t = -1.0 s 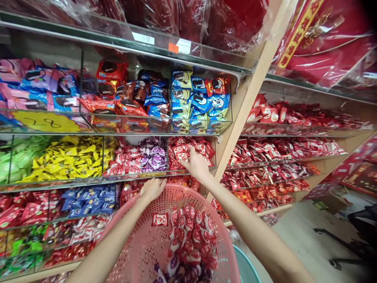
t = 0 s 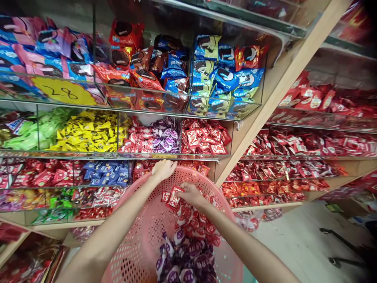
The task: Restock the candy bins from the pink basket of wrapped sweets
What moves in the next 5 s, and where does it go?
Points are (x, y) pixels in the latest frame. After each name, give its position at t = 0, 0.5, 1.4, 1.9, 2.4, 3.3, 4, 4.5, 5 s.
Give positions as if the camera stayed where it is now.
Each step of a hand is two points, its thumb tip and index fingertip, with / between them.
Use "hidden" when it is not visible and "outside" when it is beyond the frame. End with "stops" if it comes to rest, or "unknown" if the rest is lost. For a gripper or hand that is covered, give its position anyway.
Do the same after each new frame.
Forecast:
pink perforated plastic basket: (172, 236) (173, 236) (171, 224) (173, 219) (174, 219) (176, 231) (176, 221) (176, 221) (176, 232)
red and white candy packet: (175, 197) (170, 202) (165, 207) (168, 207) stops
right hand: (175, 194)/(180, 191) (175, 201)/(168, 198) (171, 200)/(170, 197) (216, 151)/(211, 143) (215, 155)/(211, 141) (174, 186)/(176, 182) (185, 168)/(186, 169) (200, 148)/(198, 151) (189, 177)/(189, 180)

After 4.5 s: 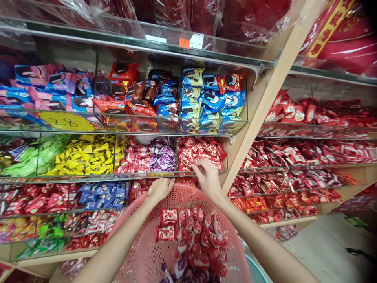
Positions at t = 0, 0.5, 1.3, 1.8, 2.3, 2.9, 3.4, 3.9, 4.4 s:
pink perforated plastic basket: (176, 248) (176, 262) (173, 267) (175, 250) (171, 242) (174, 240) (172, 244) (174, 247) (174, 251)
red and white candy packet: hidden (180, 203) (166, 216) (170, 210) stops
red and white candy packet: hidden hidden hidden hidden hidden (208, 142) (206, 143) (201, 150) (206, 150)
right hand: (195, 166)/(193, 169) (186, 196)/(187, 199) (166, 217)/(162, 214) (205, 171)/(199, 166) (207, 148)/(206, 149) (213, 145)/(212, 146) (213, 150)/(212, 151) (209, 161)/(207, 161) (213, 161)/(212, 160)

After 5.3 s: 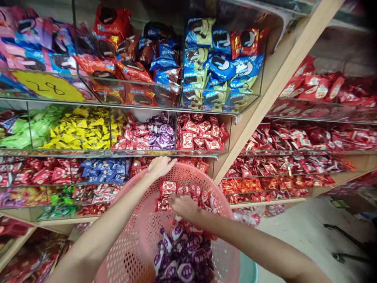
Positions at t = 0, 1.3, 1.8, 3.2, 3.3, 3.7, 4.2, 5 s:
pink perforated plastic basket: (169, 233) (168, 229) (168, 231) (169, 220) (169, 218) (169, 214) (170, 216) (170, 221)
red and white candy packet: hidden (224, 134) (181, 188) (169, 199) stops
red and white candy packet: hidden hidden hidden hidden hidden hidden (189, 127) (194, 140)
right hand: (174, 204)/(172, 203) (228, 135)/(228, 137) (192, 186)/(190, 187) (193, 150)/(188, 148) (194, 137)/(191, 134) (192, 133)/(189, 128) (195, 130)/(190, 127) (200, 132)/(197, 128)

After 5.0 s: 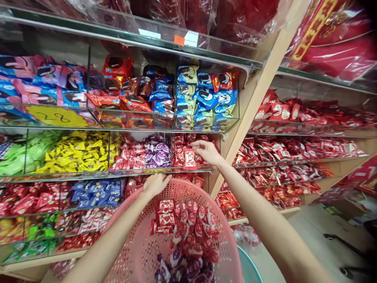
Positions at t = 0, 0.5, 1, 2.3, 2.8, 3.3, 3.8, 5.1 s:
pink perforated plastic basket: (169, 245) (169, 249) (177, 249) (186, 254) (185, 249) (183, 249) (180, 255) (178, 251)
red and white candy packet: (189, 157) (185, 159) (186, 159) (182, 206) (180, 200) (179, 200) (179, 200) hidden
red and white candy packet: hidden hidden hidden hidden hidden (184, 163) (189, 167) (177, 201)
left hand: (172, 175)/(163, 184) (175, 178)/(164, 184) (180, 175)/(170, 185) (182, 169)/(175, 182) (182, 168)/(175, 183) (182, 169)/(176, 180) (184, 173)/(176, 183) (182, 173)/(175, 183)
right hand: (194, 150)/(191, 146) (191, 155)/(190, 151) (191, 155)/(189, 151) (190, 204)/(189, 201) (186, 204)/(184, 195) (188, 162)/(192, 165) (192, 163)/(197, 163) (182, 209)/(183, 201)

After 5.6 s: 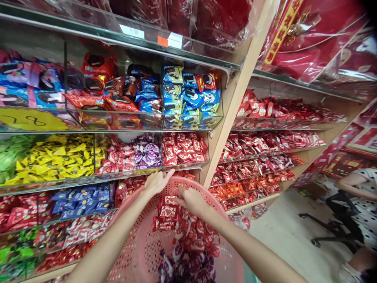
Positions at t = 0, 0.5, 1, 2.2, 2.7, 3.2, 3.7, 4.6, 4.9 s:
pink perforated plastic basket: (171, 244) (173, 242) (172, 242) (169, 254) (170, 252) (171, 247) (169, 244) stops
red and white candy packet: hidden hidden (180, 148) (181, 193) (169, 196) stops
right hand: (176, 198)/(181, 195) (166, 153)/(169, 152) (188, 148)/(189, 150) (180, 187)/(179, 190) (174, 206)/(170, 192) (172, 202)/(165, 190) (188, 171)/(188, 170) (204, 147)/(205, 149) (206, 144)/(207, 147)

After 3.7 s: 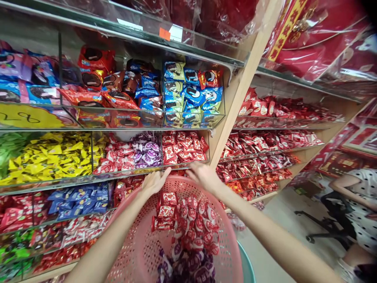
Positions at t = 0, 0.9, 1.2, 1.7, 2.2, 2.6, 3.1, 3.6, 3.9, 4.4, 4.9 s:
pink perforated plastic basket: (170, 244) (169, 242) (169, 243) (169, 244) (169, 251) (169, 251) (169, 253) (169, 252) (169, 252) (169, 250) (169, 245)
red and white candy packet: hidden (202, 144) (203, 140) (205, 140) (175, 194) (173, 192) (182, 195) (187, 192) (180, 190) (164, 197) (167, 195)
right hand: (188, 171)/(188, 170) (205, 146)/(205, 148) (206, 143)/(208, 146) (208, 144)/(209, 148) (186, 198)/(180, 194) (186, 197)/(179, 192) (187, 187)/(188, 190) (193, 190)/(192, 192) (182, 194)/(181, 191) (168, 196)/(167, 196) (170, 196)/(174, 193)

